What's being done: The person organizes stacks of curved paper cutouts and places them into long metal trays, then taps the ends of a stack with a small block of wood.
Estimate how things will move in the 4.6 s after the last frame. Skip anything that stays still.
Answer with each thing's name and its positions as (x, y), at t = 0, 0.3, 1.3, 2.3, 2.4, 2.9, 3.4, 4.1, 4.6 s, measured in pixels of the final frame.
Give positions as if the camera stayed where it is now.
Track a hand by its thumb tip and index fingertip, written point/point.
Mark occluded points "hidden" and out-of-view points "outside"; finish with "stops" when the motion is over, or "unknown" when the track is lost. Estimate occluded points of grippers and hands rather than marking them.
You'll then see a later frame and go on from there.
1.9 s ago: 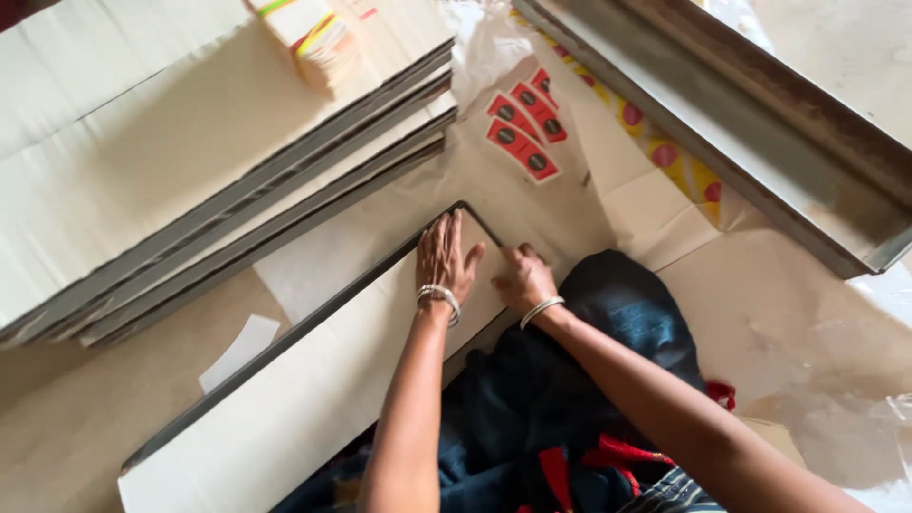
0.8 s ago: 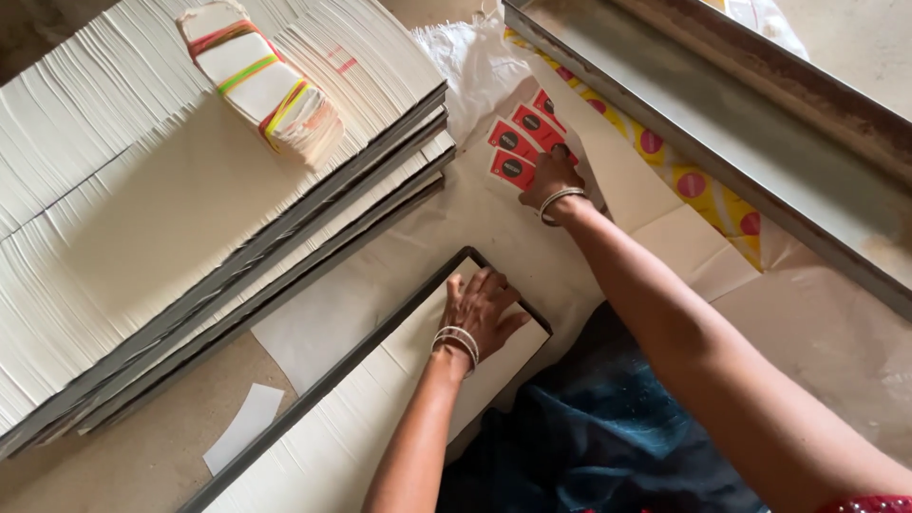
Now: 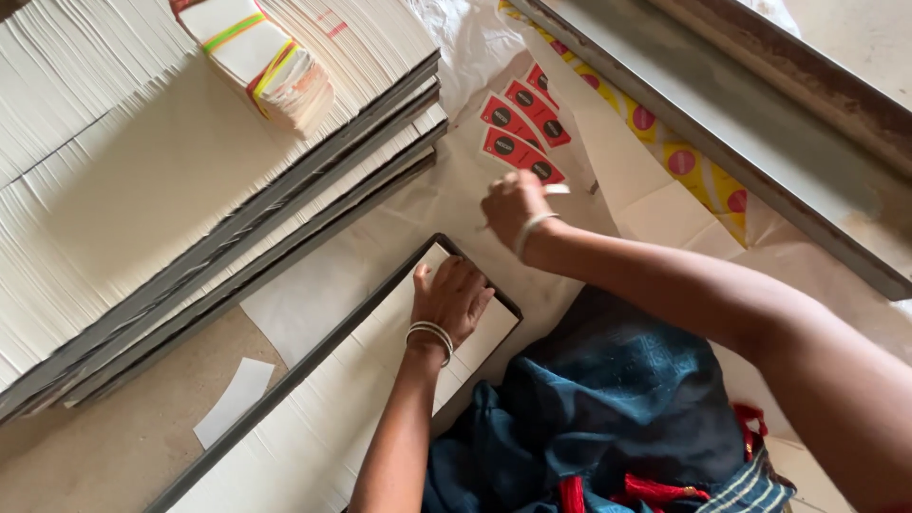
long metal tray filled with paper cutouts: (328, 410) (328, 410) (328, 410) (328, 410) (328, 410) (321, 419) (324, 422) (323, 430) (323, 430)
rubber-banded block of paper: (256, 54) (256, 54) (256, 54) (256, 54) (256, 54) (256, 54) (256, 54) (256, 54) (193, 15)
small stack of red printed cutouts: (530, 197) (532, 210) (506, 265) (481, 281) (481, 283) hidden hidden hidden hidden
left hand: (488, 291)/(480, 280) (485, 290)/(476, 279) (479, 291)/(474, 280) (475, 292)/(479, 269) (474, 293)/(477, 269) (442, 264)/(435, 248) (446, 239)/(436, 244) (479, 306)/(465, 266) (498, 362)/(508, 321)
right hand: (514, 221)/(511, 204) (515, 215)/(501, 202) (467, 235)/(477, 231) (493, 295)/(507, 290) (494, 305)/(509, 297) (501, 314)/(510, 305) (496, 365)/(485, 331) (499, 359)/(507, 321) (223, 76)/outside

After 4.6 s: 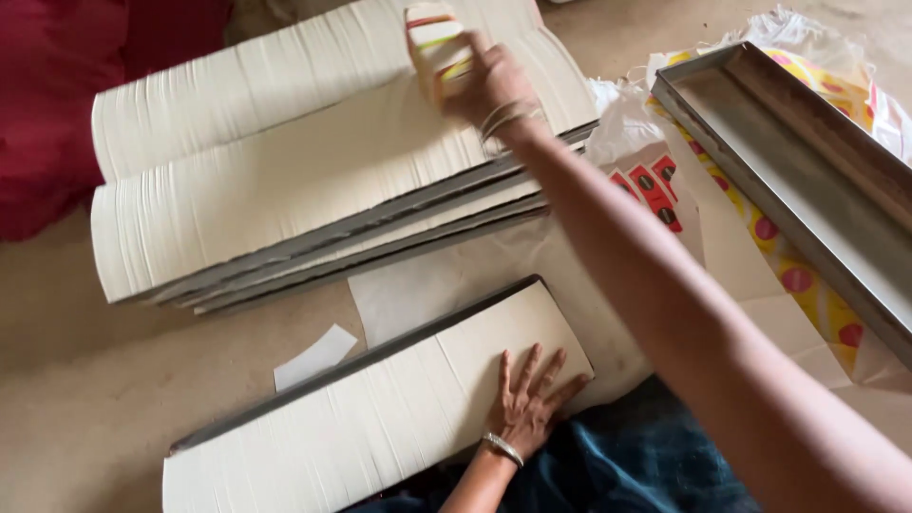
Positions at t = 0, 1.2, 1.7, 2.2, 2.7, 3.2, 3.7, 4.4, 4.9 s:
rubber-banded block of paper: (442, 57) (546, 249) (476, 343) (427, 372) (403, 343) (334, 423) (260, 462) outside outside
left hand: (562, 413)/(588, 376) (317, 445)/(271, 428) (337, 445)/(293, 422) (337, 446)/(293, 424) (285, 451)/(263, 447) outside outside outside outside
right hand: (441, 102)/(465, 33) (540, 322)/(548, 262) (478, 375)/(467, 319) (423, 372)/(416, 319) (397, 399)/(392, 336) (326, 441)/(304, 384) outside/(250, 488) outside outside

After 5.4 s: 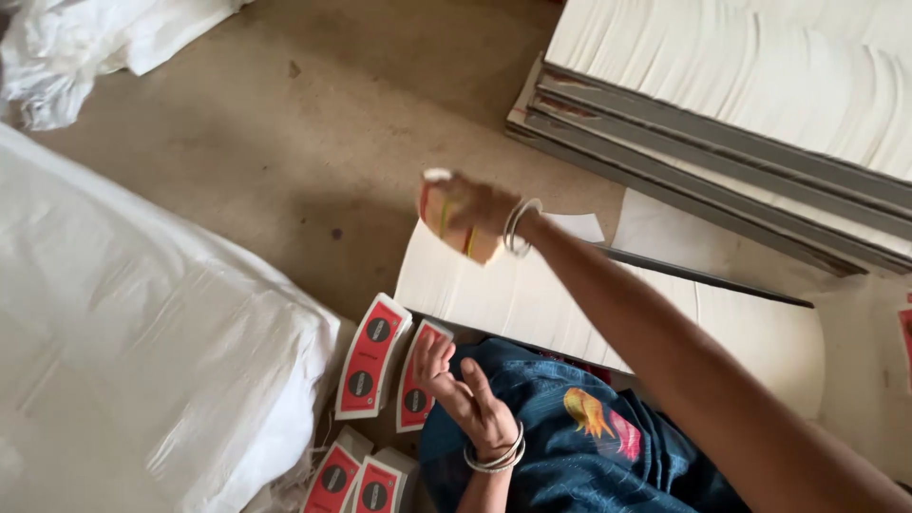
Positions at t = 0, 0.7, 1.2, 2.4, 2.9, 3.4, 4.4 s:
rubber-banded block of paper: (456, 217) (549, 246) (601, 288) (738, 286) (679, 258) (629, 228) outside
left hand: (463, 361)/(444, 338) (443, 247)/(429, 229) (416, 211)/(422, 209) (499, 245)/(504, 222) (576, 247)/(595, 240) (512, 185)/(519, 175) (599, 262)/(612, 259)
right hand: (450, 218)/(436, 179) (542, 261)/(551, 206) (588, 324)/(608, 269) (740, 293)/(766, 257) (660, 279)/(696, 231) (617, 271)/(641, 221) outside

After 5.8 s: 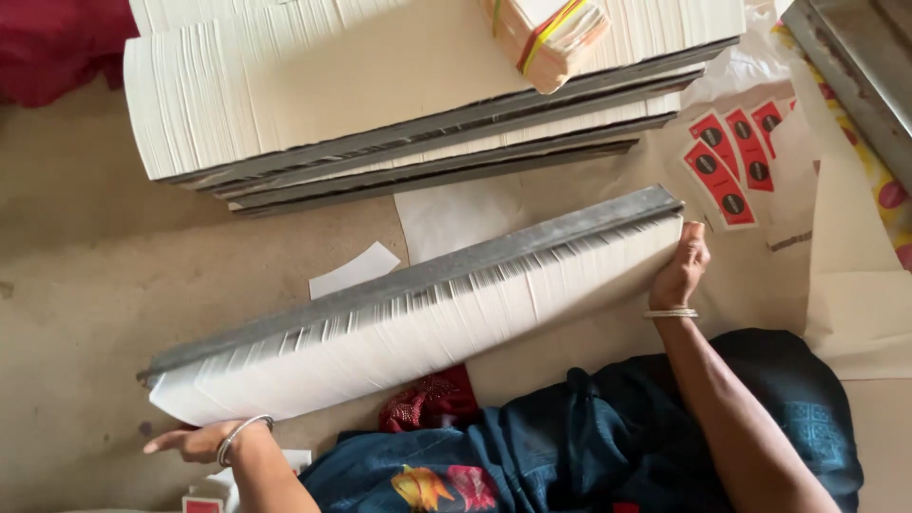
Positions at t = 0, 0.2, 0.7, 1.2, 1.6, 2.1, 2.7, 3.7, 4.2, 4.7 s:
long metal tray filled with paper cutouts: (420, 311) (423, 312) (427, 338) (442, 337) (464, 324) (491, 288) stops
small stack of red printed cutouts: (720, 184) (720, 184) (720, 184) (720, 184) (720, 184) (720, 184) (722, 175) (762, 160) (737, 169) (716, 179)
left hand: (139, 444)/(185, 402) (151, 397)/(179, 400) (217, 370)/(195, 397) (613, 247)/(597, 219) (631, 216)/(625, 208) (659, 250)/(674, 209) (672, 294)/(662, 270) (679, 273)/(657, 269) stops
right hand: (704, 227)/(674, 235) (700, 218)/(675, 238) (638, 260)/(650, 263) (649, 351)/(646, 321) (658, 347)/(665, 309) (657, 342)/(667, 309) (703, 198)/(743, 163) (737, 187)/(763, 161) (712, 191)/(762, 148) (694, 200)/(742, 169)

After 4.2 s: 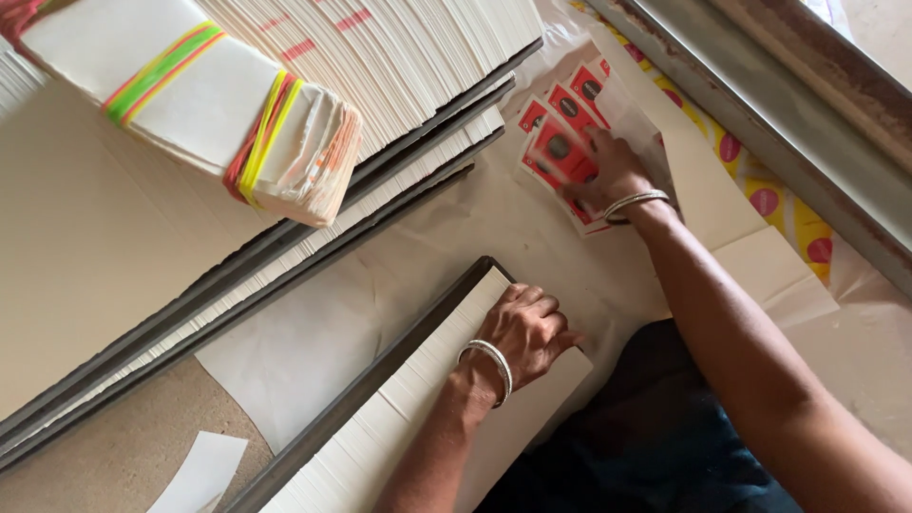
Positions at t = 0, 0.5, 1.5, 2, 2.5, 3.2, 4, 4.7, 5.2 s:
small stack of red printed cutouts: (577, 164) (561, 176) (566, 212) (576, 228) (577, 245) (589, 291) (582, 297) (559, 315) (554, 315)
left hand: (577, 338)/(556, 331) (577, 338)/(553, 330) (578, 340)/(552, 332) (580, 339)/(553, 333) (579, 337)/(552, 331) (582, 347)/(557, 330) (591, 337)/(570, 334) (492, 264)/(486, 268) (470, 258)/(476, 255)
right hand: (564, 196)/(591, 133) (550, 206)/(580, 157) (549, 223)/(536, 201) (559, 235)/(542, 216) (564, 254)/(540, 235) (558, 279)/(559, 251) (539, 267)/(554, 265) (507, 277)/(519, 278) (493, 285)/(504, 280)

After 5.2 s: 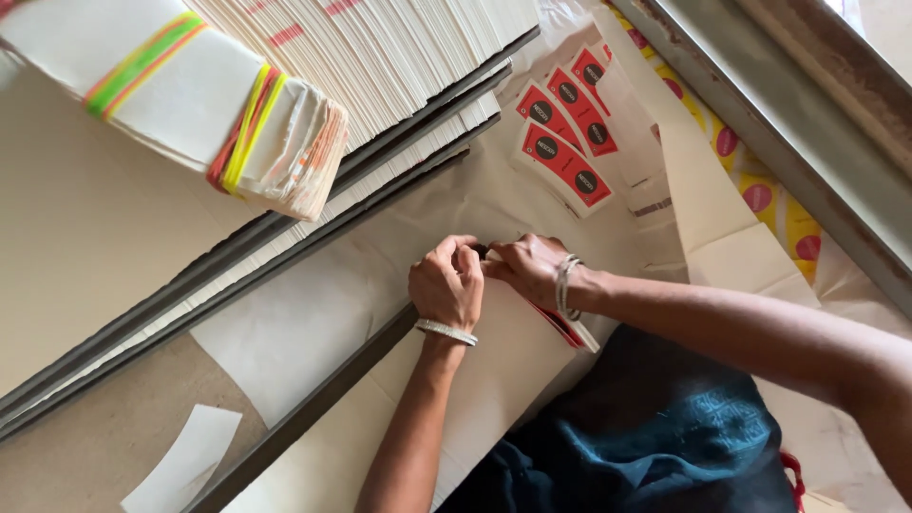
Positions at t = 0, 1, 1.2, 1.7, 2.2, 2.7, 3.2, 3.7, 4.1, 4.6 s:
rubber-banded block of paper: (168, 88) (168, 88) (168, 88) (168, 88) (168, 88) (168, 88) (208, 69) (503, 311) (598, 388) (542, 274)
left hand: (463, 244)/(470, 240) (499, 250)/(473, 264) (503, 261)/(477, 260) (501, 267)/(480, 264) (463, 239)/(472, 253) (524, 324)/(513, 277) (510, 462)/(491, 410) (454, 498)/(391, 436) (452, 497)/(391, 439) outside/(427, 471)
right hand: (486, 270)/(498, 265) (562, 336)/(585, 335) (570, 342)/(585, 346) (564, 351)/(568, 352) (563, 360)/(562, 348) (567, 356)/(572, 322) (213, 154)/outside (495, 345)/(468, 284) (573, 383)/(601, 341) (536, 318)/(549, 235)

